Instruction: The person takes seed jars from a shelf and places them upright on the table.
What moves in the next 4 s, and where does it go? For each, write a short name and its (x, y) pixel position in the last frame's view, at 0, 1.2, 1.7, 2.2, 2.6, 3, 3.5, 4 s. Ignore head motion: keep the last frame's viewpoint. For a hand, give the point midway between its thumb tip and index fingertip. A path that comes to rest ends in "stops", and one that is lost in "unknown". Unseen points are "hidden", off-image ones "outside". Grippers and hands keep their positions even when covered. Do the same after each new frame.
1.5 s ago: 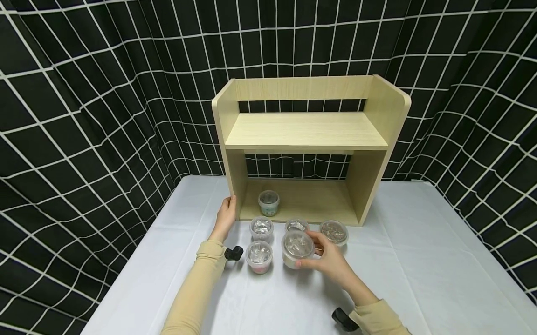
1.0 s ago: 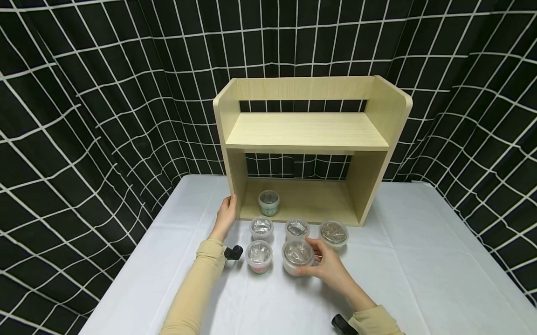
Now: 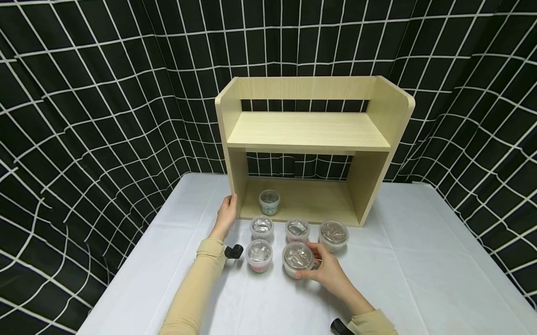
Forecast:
right hand: (306, 258) (308, 254) (312, 235) (303, 220) (296, 213) (287, 204) (281, 197) (280, 198)

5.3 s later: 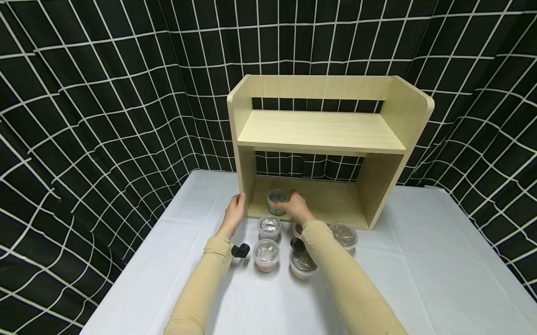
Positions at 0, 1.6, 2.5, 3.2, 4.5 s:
clear lidded jar with teal label: (278, 202) (277, 200) (280, 187) (294, 188) (335, 219)
right hand: (286, 200) (283, 201) (285, 186) (301, 186) (342, 218)

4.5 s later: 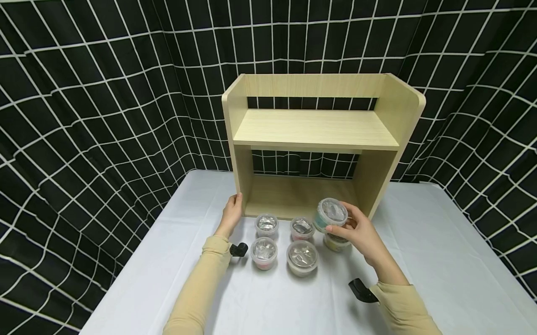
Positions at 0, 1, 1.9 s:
clear lidded jar with teal label: (331, 216) (341, 249) (341, 260)
right hand: (338, 215) (348, 247) (347, 258)

